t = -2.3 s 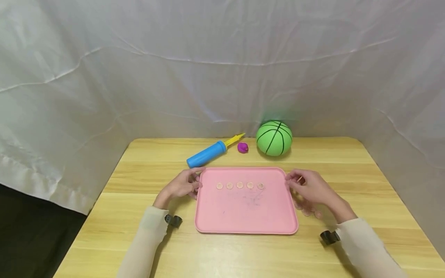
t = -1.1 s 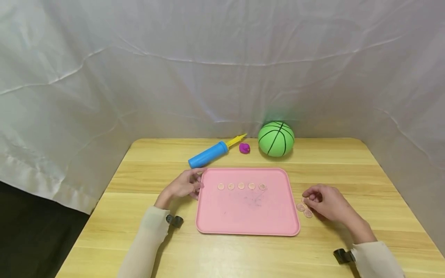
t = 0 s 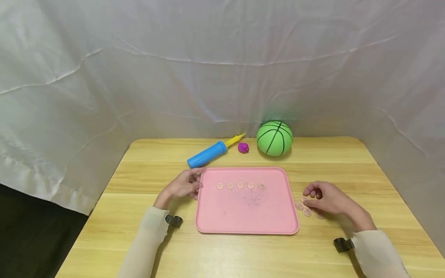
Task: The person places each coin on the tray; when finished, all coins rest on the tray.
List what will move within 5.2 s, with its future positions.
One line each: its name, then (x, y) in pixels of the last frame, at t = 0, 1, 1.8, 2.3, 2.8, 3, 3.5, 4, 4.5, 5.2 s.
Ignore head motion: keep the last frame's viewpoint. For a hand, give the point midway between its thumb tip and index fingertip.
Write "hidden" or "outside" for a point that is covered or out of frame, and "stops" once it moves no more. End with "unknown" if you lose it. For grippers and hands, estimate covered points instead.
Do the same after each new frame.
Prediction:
copper coin: (303, 198) (289, 191) (249, 195) (228, 193) (221, 194) stops
right hand: (305, 199) (289, 191) (249, 194) (228, 192) (220, 193) (221, 191) (231, 180) (257, 178) (286, 181) (298, 205)

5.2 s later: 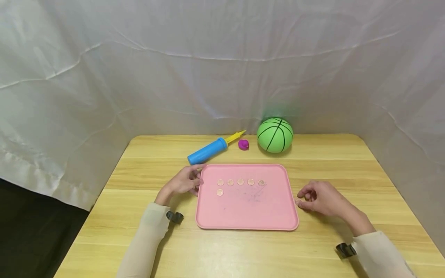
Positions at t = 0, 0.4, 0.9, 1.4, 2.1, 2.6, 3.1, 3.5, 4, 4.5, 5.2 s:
copper coin: (299, 202) (299, 200) (295, 196) (273, 192) (246, 192) (233, 192) stops
right hand: (298, 201) (300, 202) (296, 197) (276, 192) (249, 192) (234, 192) (233, 188) (244, 187) (268, 185) (291, 187) (304, 206)

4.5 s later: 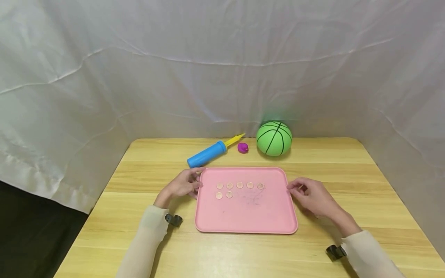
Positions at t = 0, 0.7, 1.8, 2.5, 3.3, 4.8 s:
copper coin: (305, 212) (305, 212) (298, 203) (271, 198) (245, 195) (241, 196)
right hand: (290, 191) (303, 210) (301, 203) (273, 198) (245, 192) (279, 193)

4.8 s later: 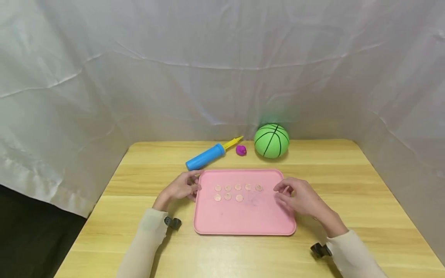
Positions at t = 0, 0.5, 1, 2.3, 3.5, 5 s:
copper coin: hidden hidden hidden (309, 208) (271, 195) (250, 198)
right hand: (277, 194) (296, 201) (304, 208) (309, 208) (273, 197) (261, 194)

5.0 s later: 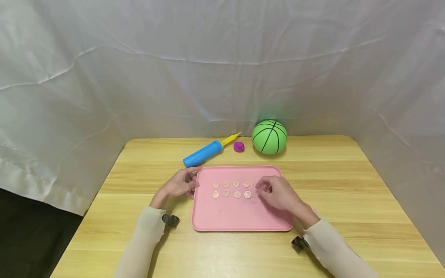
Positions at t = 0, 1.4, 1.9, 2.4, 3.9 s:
copper coin: (316, 212) (316, 212) (316, 212) (311, 207) (260, 193)
right hand: (259, 191) (309, 207) (314, 212) (312, 210) (261, 193)

